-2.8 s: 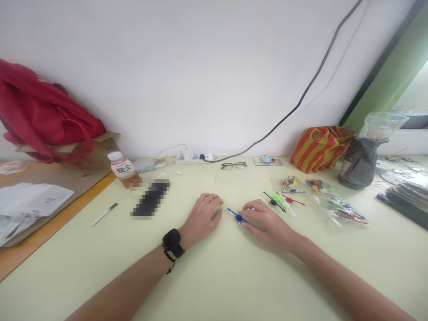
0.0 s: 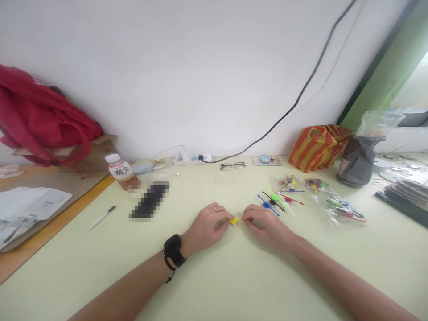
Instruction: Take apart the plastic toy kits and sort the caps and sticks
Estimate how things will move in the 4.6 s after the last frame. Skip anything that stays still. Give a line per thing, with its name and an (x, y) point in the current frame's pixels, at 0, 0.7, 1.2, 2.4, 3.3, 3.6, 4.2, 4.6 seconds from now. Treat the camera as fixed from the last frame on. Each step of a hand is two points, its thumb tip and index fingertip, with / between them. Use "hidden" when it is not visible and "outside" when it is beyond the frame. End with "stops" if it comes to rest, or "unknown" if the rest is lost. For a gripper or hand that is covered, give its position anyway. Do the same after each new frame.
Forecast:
blue plastic spinner arrow: (266, 205) (266, 205) (266, 205) (266, 205) (266, 205) (260, 209) (241, 229) (241, 230)
yellow plastic spinner arrow: (235, 221) (235, 223) (234, 222) (237, 229) (230, 232) (224, 214) (218, 204) hidden
black plastic spinner arrow: (272, 202) (272, 202) (272, 202) (272, 202) (271, 200) (266, 203) (239, 222) (236, 222)
green plastic spinner arrow: (276, 198) (276, 198) (276, 198) (276, 198) (275, 198) (266, 201) (232, 215) (229, 220)
red plastic spinner arrow: (288, 200) (288, 200) (288, 200) (288, 200) hidden hidden hidden (244, 218)
white plastic spinner arrow: (284, 205) (284, 205) (284, 205) (284, 205) (284, 205) (284, 205) (284, 205) (273, 208)
left hand: (227, 221)/(236, 224) (230, 228)/(234, 227) (232, 227)/(238, 223) (229, 220)/(233, 211) (238, 240)/(240, 234) (225, 217)/(231, 212) (215, 205)/(223, 199) (236, 227)/(242, 217)
right hand: (250, 222)/(244, 227) (251, 223)/(246, 228) (251, 223)/(246, 229) (242, 229)/(240, 224) (271, 199)/(277, 195) (260, 205)/(261, 201) (247, 229)/(233, 220) (249, 225)/(243, 209)

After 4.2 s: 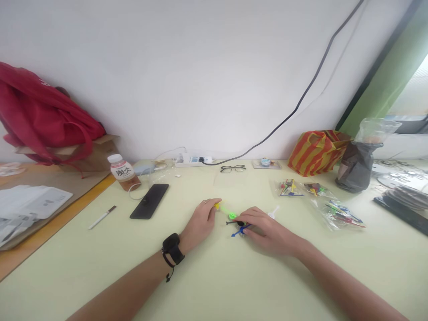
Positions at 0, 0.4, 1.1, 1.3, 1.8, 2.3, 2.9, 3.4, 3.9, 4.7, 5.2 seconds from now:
yellow plastic spinner arrow: (218, 206) hidden hidden hidden (222, 220) stops
green plastic spinner arrow: (232, 217) (229, 222) (229, 227) (229, 225) (230, 221) stops
white plastic spinner arrow: (272, 215) (265, 215) (255, 214) (243, 220) (248, 225) stops
clear empty-at-first plastic bag: (231, 179) (231, 179) (231, 179) (231, 179) (231, 179) (231, 179) (232, 182) (221, 192) (238, 193) (230, 171) (230, 163)
left hand: (216, 207)/(223, 201) (236, 230)/(242, 220) (236, 233)/(243, 225) (237, 234)/(240, 215) (229, 213)/(231, 201) (227, 190)/(226, 187) (218, 180)/(220, 173) (223, 178)/(219, 177) (224, 171)/(223, 173) (213, 172)/(214, 164) (216, 171)/(217, 165)
right hand: (247, 231)/(233, 223) (249, 228)/(243, 211) (258, 214)/(256, 217) (251, 219)/(244, 224) (248, 234)/(240, 214) (249, 188)/(246, 178) (245, 175)/(244, 169) (239, 178)/(236, 175) (244, 165)/(245, 170) (251, 166)/(250, 160) (245, 162)/(243, 168)

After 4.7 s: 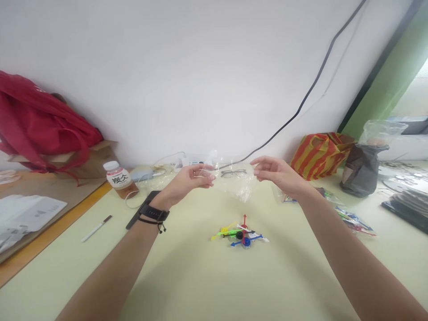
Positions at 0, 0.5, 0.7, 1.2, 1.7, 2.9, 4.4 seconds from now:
clear empty-at-first plastic bag: (232, 178) (232, 170) (232, 173) (235, 181) (233, 185) (223, 187) (215, 183)
left hand: (214, 180)/(215, 171) (217, 179)/(218, 171) (217, 178)/(223, 173) (226, 189)/(236, 179) (229, 207)/(240, 188) (223, 200)/(221, 203) (214, 198)/(213, 175)
right hand: (254, 173)/(252, 166) (248, 168)/(246, 175) (250, 166)/(244, 167) (254, 179)/(241, 179) (259, 193)/(234, 172) (286, 186)/(233, 180) (236, 228)/(235, 230)

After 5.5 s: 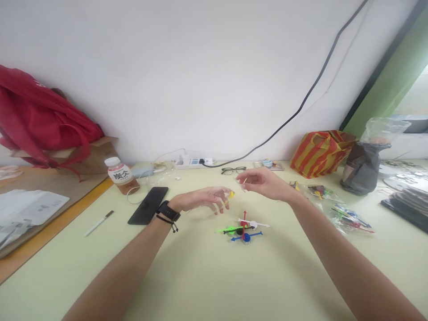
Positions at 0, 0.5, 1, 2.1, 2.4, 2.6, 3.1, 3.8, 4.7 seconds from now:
yellow plastic spinner arrow: (231, 194) (214, 203) (211, 203) (221, 211) (217, 205) (216, 205) (214, 204) (220, 214) (208, 176)
red plastic spinner arrow: (244, 225) (244, 224) (249, 186) (229, 197) (223, 196) (222, 196) (219, 196) (223, 208) (212, 180)
white plastic spinner arrow: (253, 224) (253, 224) (253, 224) (253, 224) (253, 224) (257, 221) (250, 179) (230, 198) (217, 188)
clear empty-at-first plastic bag: (223, 196) (219, 195) (219, 195) (226, 202) (224, 197) (223, 197) (221, 197) (224, 207) (213, 173)
left hand: (223, 201)/(235, 195) (219, 197)/(229, 193) (218, 195)/(228, 191) (229, 203)/(241, 195) (223, 197)/(235, 191) (223, 197)/(234, 192) (222, 195)/(233, 192) (227, 201)/(241, 198) (219, 177)/(215, 176)
right hand: (242, 186)/(238, 183) (249, 219)/(243, 221) (254, 183)/(251, 185) (234, 188)/(236, 193) (252, 195)/(250, 197) (254, 215)/(253, 213) (266, 181)/(263, 180) (236, 186)/(232, 200) (243, 199)/(244, 200)

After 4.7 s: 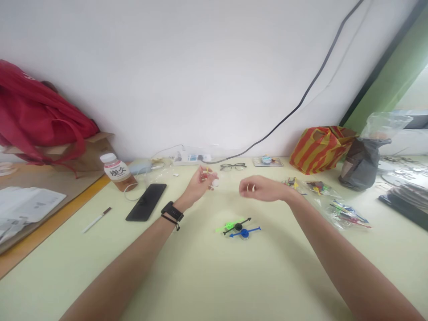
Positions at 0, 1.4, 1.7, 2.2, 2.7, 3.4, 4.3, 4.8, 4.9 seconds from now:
yellow plastic spinner arrow: (206, 172) (223, 196) (226, 195) (225, 195) (221, 190) (222, 193) (226, 197) stops
black plastic spinner arrow: (238, 226) (238, 226) (238, 226) (238, 226) (239, 224) (237, 175) (237, 187) (226, 196) (225, 197)
green plastic spinner arrow: (229, 226) (237, 174) (230, 179) (223, 198) (218, 195) (220, 198) (224, 201) stops
red plastic spinner arrow: (209, 177) (229, 196) (231, 197) (230, 195) (226, 193) (227, 193) (232, 198) stops
clear empty-at-first plastic bag: (211, 169) (225, 191) (227, 192) (225, 193) (222, 188) (223, 190) (227, 195) stops
left hand: (217, 173)/(213, 172) (234, 204)/(232, 196) (235, 204)/(231, 199) (234, 203)/(233, 194) (231, 197)/(230, 191) (232, 198)/(230, 195) (236, 206)/(233, 200) stops
right hand: (241, 195)/(242, 197) (249, 169)/(246, 171) (244, 176)/(237, 179) (241, 181)/(233, 183) (244, 231)/(238, 232) (248, 175)/(244, 175) (242, 184)/(237, 186) (235, 184)/(232, 186) (234, 182)/(233, 187)

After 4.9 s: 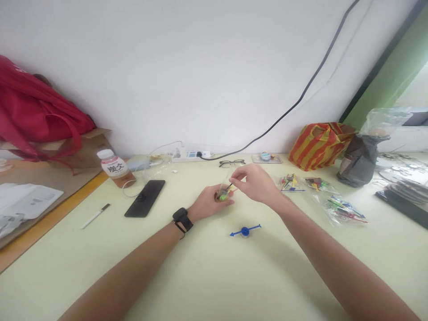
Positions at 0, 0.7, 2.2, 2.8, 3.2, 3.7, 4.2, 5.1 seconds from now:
black plastic spinner arrow: (224, 193) (221, 193) (229, 189) (220, 187) (216, 184) (208, 181) (210, 187) (221, 194)
green plastic spinner arrow: (223, 197) (223, 195) (230, 190) (221, 190) (218, 188) (211, 188) (217, 190) (222, 197)
red plastic spinner arrow: (230, 193) (230, 194) (238, 186) (229, 188) (224, 183) (212, 176) (221, 182) hidden
white plastic spinner arrow: hidden hidden (236, 191) (230, 193) (228, 188) (220, 180) (227, 187) hidden
clear empty-at-first plastic bag: (225, 190) (225, 190) (233, 187) (226, 186) (224, 183) (214, 177) (218, 180) (225, 192)
left hand: (234, 201)/(230, 197) (234, 198)/(229, 198) (236, 205)/(235, 189) (233, 193)/(232, 191) (230, 190)/(227, 184) (220, 179)/(218, 176) (227, 187)/(225, 183) (235, 202)/(233, 194)
right hand: (233, 178)/(232, 183) (228, 175)/(234, 191) (237, 168)/(240, 176) (240, 163)/(240, 160) (235, 191)/(243, 193) (238, 180)/(242, 184) (231, 184)/(233, 187) (226, 191)/(225, 191)

